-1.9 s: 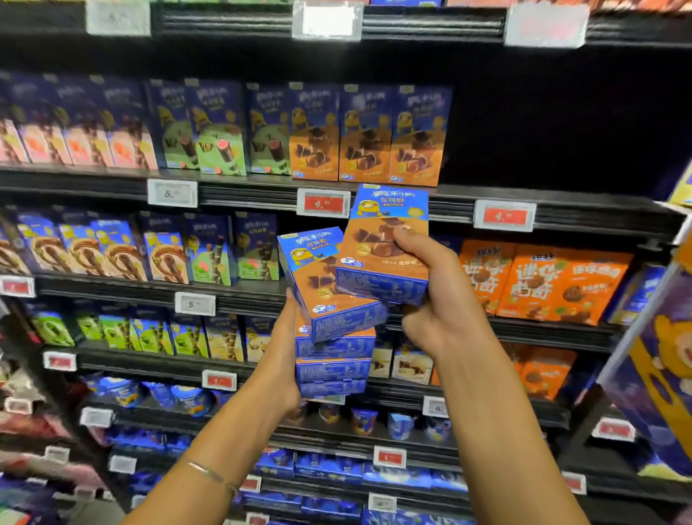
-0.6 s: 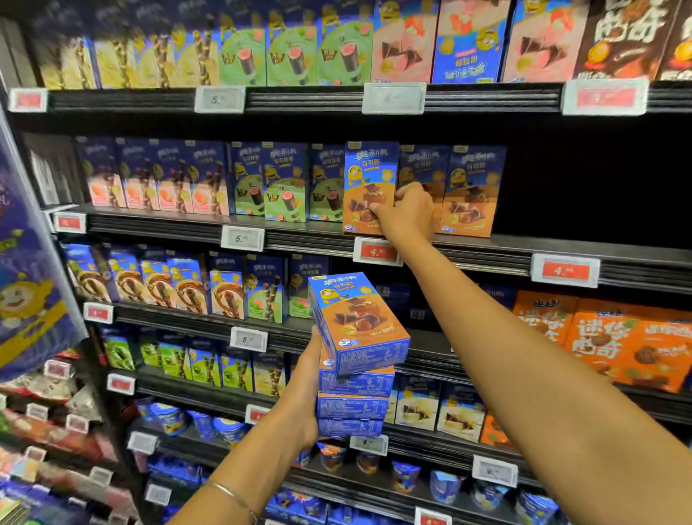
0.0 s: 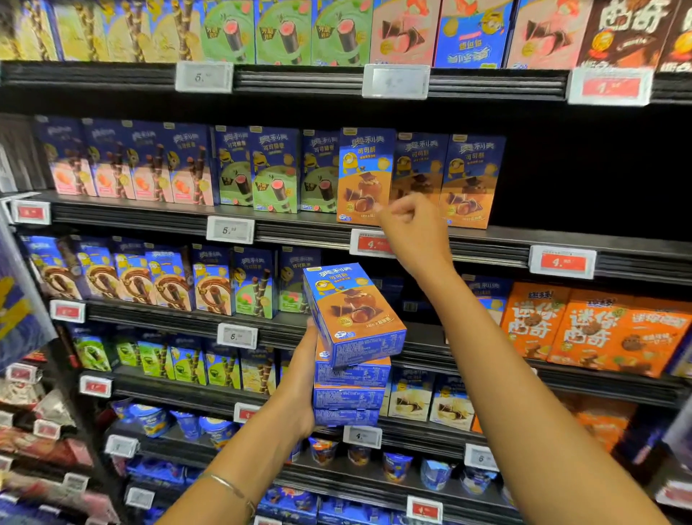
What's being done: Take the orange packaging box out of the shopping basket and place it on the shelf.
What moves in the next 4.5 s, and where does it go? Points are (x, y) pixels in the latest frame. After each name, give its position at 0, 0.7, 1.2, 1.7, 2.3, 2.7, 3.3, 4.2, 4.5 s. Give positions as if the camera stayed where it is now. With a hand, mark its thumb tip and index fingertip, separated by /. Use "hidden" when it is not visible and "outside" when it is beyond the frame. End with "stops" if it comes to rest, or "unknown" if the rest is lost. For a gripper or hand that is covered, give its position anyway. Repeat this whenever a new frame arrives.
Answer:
orange and blue Oreo box: (353, 312) (387, 316) (440, 192) (427, 180) (439, 175) stops
orange and blue Oreo box: (353, 368) (374, 371) (384, 328) (385, 324) (388, 321) (401, 332) (436, 284) (488, 183) (491, 183)
orange and blue Oreo box: (348, 397) (368, 396) (378, 392) (378, 388) (383, 383) (394, 396) (391, 366) (384, 241) (367, 191)
orange and blue Oreo box: (346, 417) (366, 415) (378, 410) (377, 406) (383, 401) (393, 412) (397, 416) hidden hidden
left hand: (322, 322)/(350, 361) (331, 320)/(374, 343) (341, 320)/(382, 346) (335, 315)/(381, 341) (339, 312)/(387, 336) (352, 322)/(397, 339) (378, 330)/(406, 346) (375, 229)/(385, 230) (359, 180)/(367, 178)
right hand: (374, 203)/(387, 214) (390, 304)/(404, 316) (444, 206)/(453, 198) (433, 188)/(451, 178) (452, 222)/(460, 221) (406, 316)/(411, 333) (444, 277)/(444, 263) (485, 187)/(510, 177) (453, 189)/(530, 165)

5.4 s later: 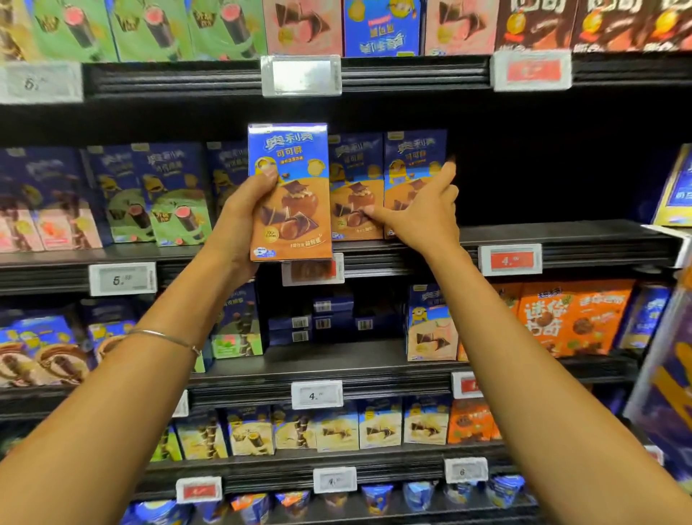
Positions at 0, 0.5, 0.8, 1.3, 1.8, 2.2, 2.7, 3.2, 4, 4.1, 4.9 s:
orange and blue Oreo box: (414, 182) (460, 168) (460, 168) (460, 168) (460, 168) (460, 168) (460, 168) (460, 168) (460, 168) (460, 168) hidden
orange and blue Oreo box: (290, 193) (305, 199) (337, 218) (411, 180) (398, 188) (396, 190) (395, 189) (396, 188) (396, 187) (395, 188) hidden
orange and blue Oreo box: hidden hidden (283, 182) (273, 210) (305, 181) (324, 192) (322, 191) (325, 192) (330, 190) (330, 190) hidden
left hand: (275, 174)/(294, 178) (288, 185)/(292, 185) (339, 169)/(307, 196) (265, 186)/(249, 189) (294, 166)/(285, 152) (322, 171)/(302, 167) (326, 199)/(240, 172) (332, 206)/(318, 204) (338, 199)/(293, 199) (337, 197)/(290, 195) (311, 467)/(308, 446)
right hand: (364, 207)/(451, 163) (327, 199)/(343, 180) (334, 218)/(337, 205) (405, 183)/(431, 167) (395, 190)/(428, 170) (394, 192)/(429, 176) (399, 194)/(460, 163) (393, 198)/(420, 183) (391, 194)/(421, 183) (395, 190)/(426, 181) (423, 427)/(423, 409)

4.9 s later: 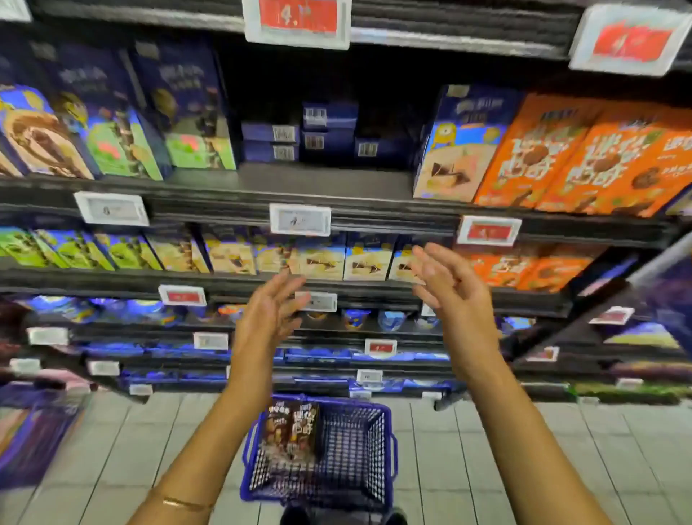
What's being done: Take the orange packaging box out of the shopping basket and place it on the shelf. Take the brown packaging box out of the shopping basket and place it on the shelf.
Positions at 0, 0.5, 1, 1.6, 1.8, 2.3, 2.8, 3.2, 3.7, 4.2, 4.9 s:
brown mini cookie box: (304, 423) (304, 423) (304, 423) (316, 431) (309, 432) (293, 422) (293, 421) (285, 421) (289, 421) (279, 418) (275, 416)
brown mini cookie box: hidden hidden hidden hidden hidden (303, 441) (309, 438) (319, 427) (310, 426) (301, 422) (297, 421)
left hand: (284, 292)/(286, 272) (288, 428)/(305, 434) (282, 402)/(304, 418) (290, 411)/(296, 418) (310, 419)/(313, 424) (292, 415)/(293, 416) (293, 414)/(293, 416) (283, 411)/(282, 415) (296, 413)/(296, 415) (300, 418)/(289, 413) (299, 417)/(286, 413)
right hand: (420, 267)/(422, 250) (351, 434)/(352, 443) (302, 431)/(306, 436) (318, 432)/(318, 433) (311, 434)/(310, 431) (304, 429)/(314, 428) (306, 438)/(320, 430) (321, 425)/(321, 422) (312, 426)/(312, 417) (319, 419)/(310, 421) (313, 451)/(321, 450)

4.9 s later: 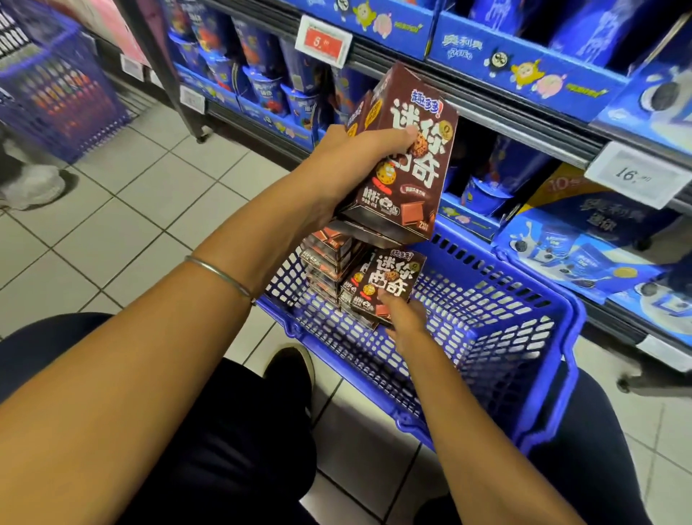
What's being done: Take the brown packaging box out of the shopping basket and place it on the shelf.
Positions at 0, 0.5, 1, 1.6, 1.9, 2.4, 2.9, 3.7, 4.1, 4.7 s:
brown mini cookie box: (357, 121) (323, 114) (355, 143) (334, 212) (327, 210) hidden hidden hidden hidden hidden
brown mini cookie box: (402, 155) (373, 143) (374, 149) (351, 197) (341, 189) (342, 193) (358, 184) hidden hidden hidden
brown mini cookie box: (387, 284) (472, 180) (432, 161) (417, 156) (402, 139) (405, 158) (424, 151) (430, 151) (432, 98) hidden
brown mini cookie box: hidden (381, 279) (381, 279) (381, 279) (381, 279) (377, 280) (479, 237) (540, 125) (537, 38) hidden
left hand: (416, 137)/(379, 151) (384, 108)/(340, 125) (403, 103)/(383, 149) (422, 153)/(381, 142) (401, 143)/(353, 133) (411, 164)/(349, 136) (426, 152)/(358, 126) (447, 145)/(402, 143) (467, 73)/(429, 117) unknown
right hand: (381, 292)/(394, 302) (471, 205)/(466, 202) (429, 189)/(427, 177) (423, 173)/(420, 164) (415, 234)/(404, 245) (377, 283)/(384, 288) (482, 251)/(476, 250) (525, 158)/(492, 156) (518, 117)/(489, 123) unknown

